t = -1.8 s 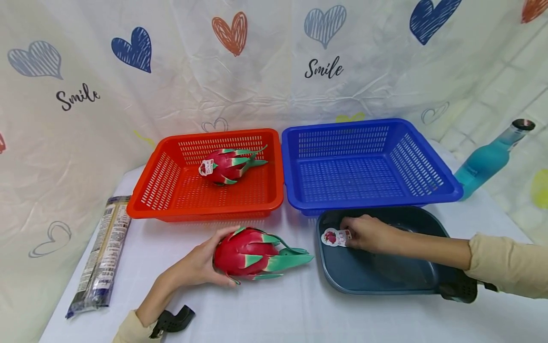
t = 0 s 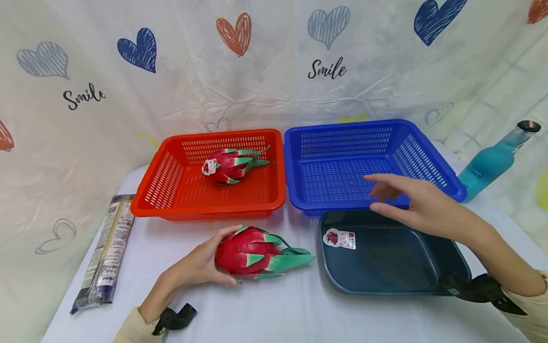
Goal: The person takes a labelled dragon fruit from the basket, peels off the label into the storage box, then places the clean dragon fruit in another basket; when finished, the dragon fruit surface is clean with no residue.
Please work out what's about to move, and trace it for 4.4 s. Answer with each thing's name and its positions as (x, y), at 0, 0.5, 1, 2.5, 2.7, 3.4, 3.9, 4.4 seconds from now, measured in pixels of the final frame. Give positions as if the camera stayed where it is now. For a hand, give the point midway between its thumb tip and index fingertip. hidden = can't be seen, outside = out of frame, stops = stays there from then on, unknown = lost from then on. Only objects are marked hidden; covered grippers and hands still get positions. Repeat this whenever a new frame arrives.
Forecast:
left hand: (246, 255) (247, 255) (247, 255) (247, 255) (246, 255) (255, 256) (256, 261) (252, 255)
right hand: (376, 196) (433, 157) (447, 154) (437, 167) stops

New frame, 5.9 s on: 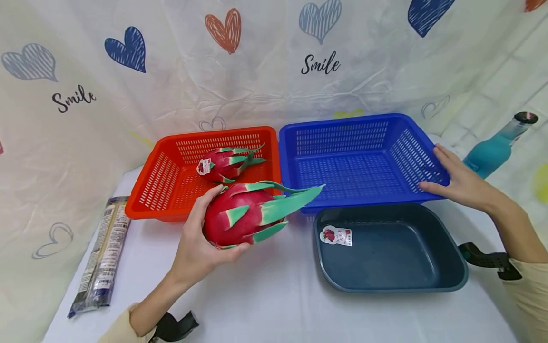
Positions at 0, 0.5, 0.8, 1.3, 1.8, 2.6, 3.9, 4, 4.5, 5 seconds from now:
large red dragon fruit: (247, 215) (252, 180) (264, 162) (295, 137) (330, 121) (359, 115) (363, 134) (362, 134) (362, 137) (361, 140)
left hand: (243, 215) (250, 181) (265, 162) (297, 135) (331, 118) (363, 112) (369, 128) (368, 128) (368, 128) (366, 133)

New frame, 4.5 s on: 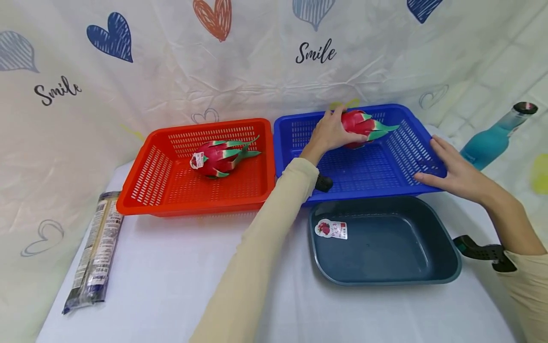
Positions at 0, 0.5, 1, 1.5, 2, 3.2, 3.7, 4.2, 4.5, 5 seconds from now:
large red dragon fruit: (358, 129) (358, 132) (355, 138) (355, 140) (356, 144) (350, 148) stops
left hand: (365, 120) (362, 125) (360, 133) (359, 137) (359, 143) (363, 129) (366, 122) (364, 117) (358, 119) (350, 131)

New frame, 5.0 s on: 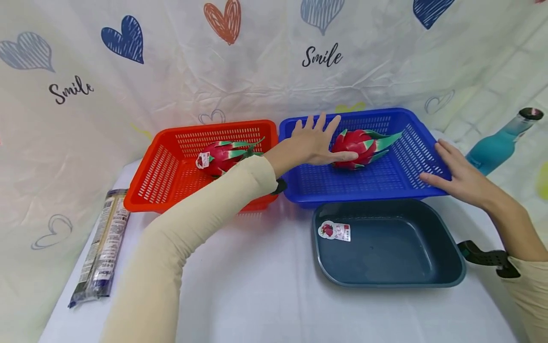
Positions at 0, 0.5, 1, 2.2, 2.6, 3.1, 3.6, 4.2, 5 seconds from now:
right hand: (439, 157) (439, 157) (440, 152) (384, 159) (360, 161) (341, 154) (325, 148) (289, 135) (226, 114)

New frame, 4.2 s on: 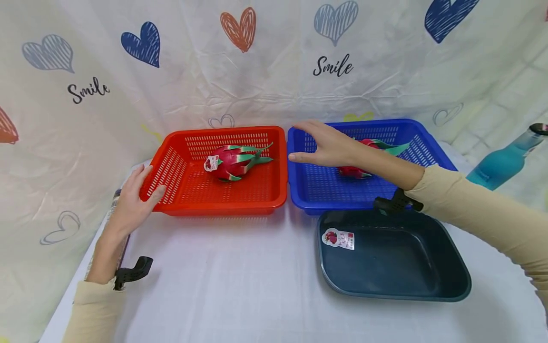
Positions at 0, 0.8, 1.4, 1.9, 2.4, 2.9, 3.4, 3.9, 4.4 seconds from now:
right hand: (299, 141) (238, 119) (213, 118) (215, 123) (218, 139) (217, 146) (216, 152) (218, 159) (218, 160)

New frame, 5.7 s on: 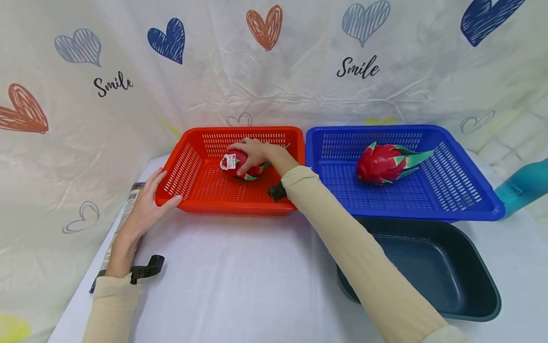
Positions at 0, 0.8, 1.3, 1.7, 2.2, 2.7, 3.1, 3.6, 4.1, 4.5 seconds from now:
red dragon fruit with label: (247, 163) (246, 163) (246, 164) (246, 165) (241, 164) (236, 161) (229, 153) (211, 138) (201, 138) (194, 169)
right hand: (239, 161) (240, 164) (240, 164) (240, 165) (235, 163) (232, 159) (228, 149) (211, 133) (202, 132) (196, 163)

